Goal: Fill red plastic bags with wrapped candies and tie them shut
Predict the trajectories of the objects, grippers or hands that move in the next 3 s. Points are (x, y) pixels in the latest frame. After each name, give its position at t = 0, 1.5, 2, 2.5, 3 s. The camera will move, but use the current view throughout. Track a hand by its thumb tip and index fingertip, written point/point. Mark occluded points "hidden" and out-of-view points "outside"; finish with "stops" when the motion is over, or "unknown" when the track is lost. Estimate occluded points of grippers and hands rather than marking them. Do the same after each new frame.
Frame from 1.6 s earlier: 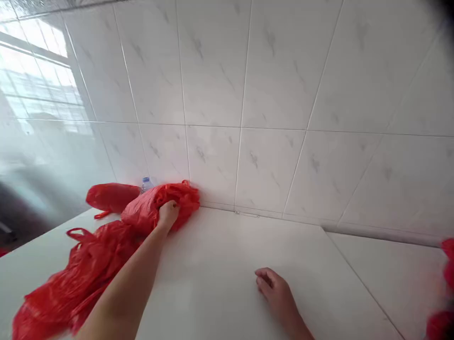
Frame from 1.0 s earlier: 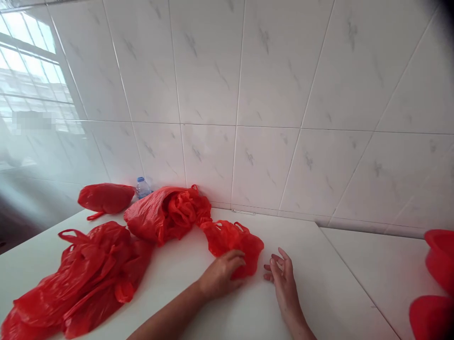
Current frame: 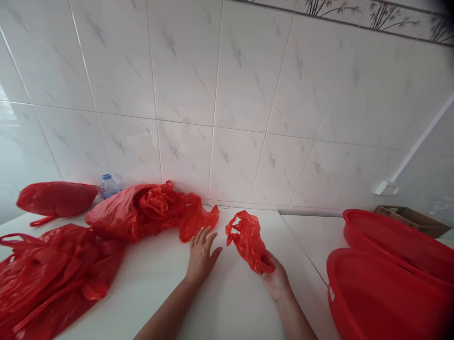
red plastic bag: (250, 243) (232, 258) (238, 256) (237, 262) (237, 271)
right hand: (264, 253)/(262, 255) (278, 251)/(277, 258) (244, 285)/(237, 264) (275, 300)/(272, 292) (239, 274)/(241, 256)

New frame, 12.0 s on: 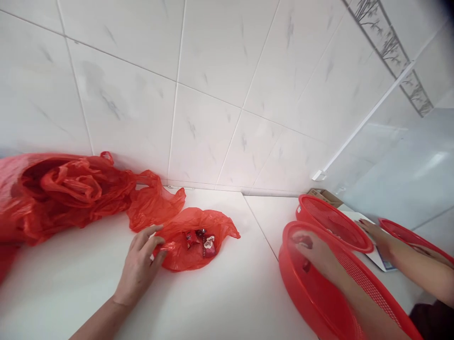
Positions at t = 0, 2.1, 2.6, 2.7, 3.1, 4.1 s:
red plastic bag: (193, 240) (191, 237) (191, 237) (191, 238) (194, 238) (191, 259)
handful of wrapped candies: (305, 255) (180, 237) (180, 237) (180, 237) (180, 237) hidden
left hand: (163, 245)/(163, 246) (160, 246)/(162, 245) (159, 245)/(162, 247) (159, 245)/(162, 247) (162, 247)/(164, 243) (168, 184)/(158, 192)

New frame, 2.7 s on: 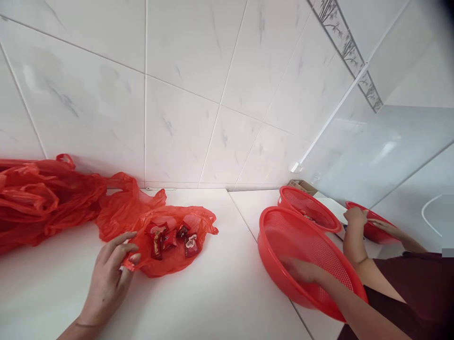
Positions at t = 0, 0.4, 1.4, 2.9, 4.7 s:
red plastic bag: (172, 241) (174, 241) (165, 264) (160, 277) (165, 279)
left hand: (135, 253)/(138, 254) (138, 255)/(141, 250) (134, 187)/(123, 196) (159, 238)/(163, 240) (169, 284)/(173, 270)

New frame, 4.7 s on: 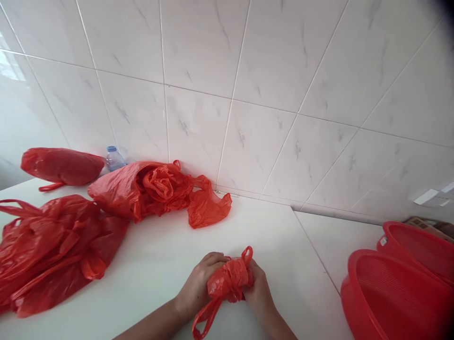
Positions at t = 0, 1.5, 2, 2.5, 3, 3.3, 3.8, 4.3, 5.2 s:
red plastic bag: (230, 280) (239, 280) (201, 273) (68, 247) (68, 236) stops
red plastic bag: (208, 206) (208, 206) (208, 206) (208, 206) (208, 206) (213, 221) (198, 231) (195, 231) (225, 242)
left hand: (234, 288)/(238, 276) (242, 326)/(250, 299) (187, 263)/(197, 251) (83, 243)/(59, 219) (72, 237)/(63, 220) (93, 246)/(95, 221) (199, 242)/(196, 223) (199, 252)/(198, 244) (208, 276)/(208, 277)
right hand: (238, 265)/(236, 271) (255, 257)/(252, 262) unknown

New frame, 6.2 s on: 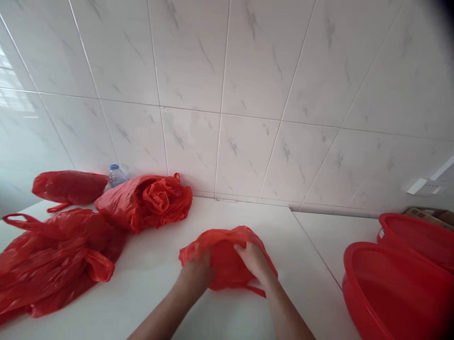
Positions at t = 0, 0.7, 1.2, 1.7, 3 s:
red plastic bag: (227, 258) (221, 255) (234, 269) (243, 252) (230, 257)
left hand: (213, 259)/(218, 257) (208, 245)/(210, 230) (217, 252)/(217, 249) unknown
right hand: (238, 242)/(238, 252) (244, 266)/(236, 257) (272, 235)/(262, 237) (309, 242)/(295, 236) (245, 272)/(242, 252)

